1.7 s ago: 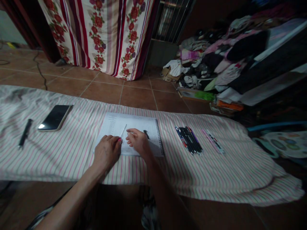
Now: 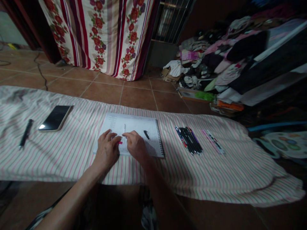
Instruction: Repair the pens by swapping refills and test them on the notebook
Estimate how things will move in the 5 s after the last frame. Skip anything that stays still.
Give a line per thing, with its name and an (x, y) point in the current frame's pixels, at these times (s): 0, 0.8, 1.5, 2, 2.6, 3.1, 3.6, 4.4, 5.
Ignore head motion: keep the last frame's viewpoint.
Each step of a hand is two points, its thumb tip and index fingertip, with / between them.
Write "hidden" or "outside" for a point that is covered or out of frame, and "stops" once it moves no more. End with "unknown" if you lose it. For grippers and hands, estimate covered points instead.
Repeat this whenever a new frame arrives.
right hand: (129, 138)/(122, 135) (127, 134)/(125, 133) (124, 134)/(126, 135) (127, 133)/(126, 135) (124, 133)/(126, 135) (123, 133)/(126, 135) (127, 133)/(127, 135) stops

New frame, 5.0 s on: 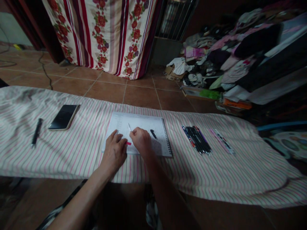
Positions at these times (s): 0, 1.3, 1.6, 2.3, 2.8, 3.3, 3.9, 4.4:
thin white pen refill: (130, 128) (126, 130) (125, 129) (129, 124) (137, 120) (136, 119) (131, 120) (127, 123)
red pen barrel: (129, 144) (127, 145) (126, 145) (123, 139) (126, 135) (126, 135) (125, 134) (123, 132)
left hand: (124, 144)/(127, 143) (123, 145)/(126, 143) (122, 145)/(125, 143) (121, 139)/(123, 140) (125, 138)/(127, 137) (126, 137)/(128, 136) (125, 136)/(127, 136) (124, 134)/(125, 133)
right hand: (134, 133)/(133, 134) (129, 134)/(131, 135) (129, 133)/(129, 134) (128, 122)/(130, 125) (136, 118)/(136, 116) (134, 119)/(134, 118) (129, 123)/(129, 122) (125, 128)/(123, 126)

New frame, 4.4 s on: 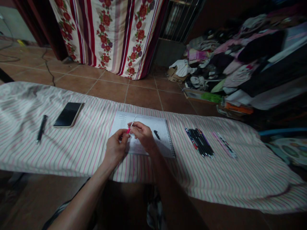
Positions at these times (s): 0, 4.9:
thin white pen refill: (132, 123) outside
red pen barrel: (128, 132) outside
right hand: (130, 128)/(128, 126) outside

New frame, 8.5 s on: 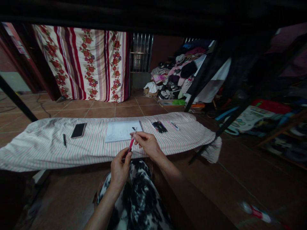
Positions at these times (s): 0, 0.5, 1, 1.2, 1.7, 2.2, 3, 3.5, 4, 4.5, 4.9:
thin white pen refill: (135, 134) (130, 133) (120, 136) (121, 136) (122, 140) (124, 140) (129, 150) (129, 153) stops
red pen barrel: (131, 144) (129, 143) (120, 146) (120, 146) (122, 148) (123, 148) (127, 161) (127, 165) stops
black pen top section with clip: (134, 129) (134, 129) (134, 129) (134, 129) (134, 128) (135, 128) (138, 138) (136, 139) (132, 138) stops
left hand: (131, 152)/(131, 149) (130, 151)/(129, 147) (122, 151)/(120, 150) (122, 151)/(120, 150) (124, 151)/(122, 151) (125, 152)/(124, 152) (128, 168)/(127, 164) (127, 174)/(126, 170) (123, 177)/(122, 171) stops
right hand: (133, 135)/(130, 135) (132, 137)/(130, 133) (144, 139)/(142, 138) (142, 135)/(140, 134) (134, 129)/(133, 129) (133, 126)/(133, 126) (138, 138)/(139, 135) (137, 137)/(137, 132) (133, 136)/(134, 132) stops

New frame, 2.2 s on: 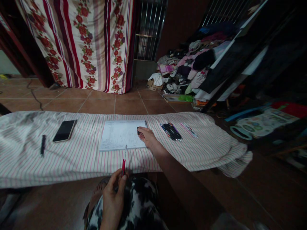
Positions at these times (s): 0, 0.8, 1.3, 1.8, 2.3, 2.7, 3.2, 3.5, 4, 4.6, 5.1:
thin white pen refill: (125, 153) (132, 178) (133, 188) (130, 192) (132, 193) (133, 194) (133, 194) (134, 194) (132, 200) hidden hidden
red pen barrel: (123, 167) (129, 199) (128, 213) (123, 223) (126, 221) (126, 222) (126, 221) (127, 221) (126, 224) (127, 219) (123, 225)
black pen top section with clip: (139, 132) (150, 165) (155, 190) (148, 199) (148, 203) (146, 205) (144, 210) (143, 215) (140, 221) outside outside
left hand: (126, 176)/(123, 171) (131, 220)/(128, 201) outside/(126, 216) outside/(120, 222) outside/(123, 223) outside/(123, 224) outside/(123, 224) outside/(123, 223) outside/(123, 226) outside/(123, 223) outside/(121, 226)
right hand: (138, 129)/(137, 129) (150, 163)/(151, 157) (157, 187)/(154, 165) (152, 194)/(149, 168) (151, 198)/(148, 170) (149, 199)/(146, 171) (147, 206)/(145, 176) (146, 208)/(143, 179) (142, 215)/(140, 188) (137, 226)/(138, 198) outside/(136, 205)

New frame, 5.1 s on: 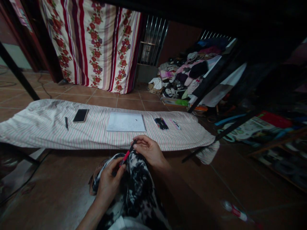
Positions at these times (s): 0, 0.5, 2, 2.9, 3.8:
red pen barrel: (126, 157) (124, 161) (128, 168) (124, 167) (126, 165)
black pen top section with clip: (132, 146) (133, 151) (136, 164) (131, 156) (132, 152)
left hand: (124, 165)/(124, 159) (124, 165)/(124, 162) (123, 175)/(128, 167) (126, 171)/(130, 166) (129, 172)/(129, 167)
right hand: (132, 147)/(134, 141) (134, 153)/(132, 148) (135, 159)/(144, 171) (134, 156)/(132, 155) (127, 157)/(127, 150)

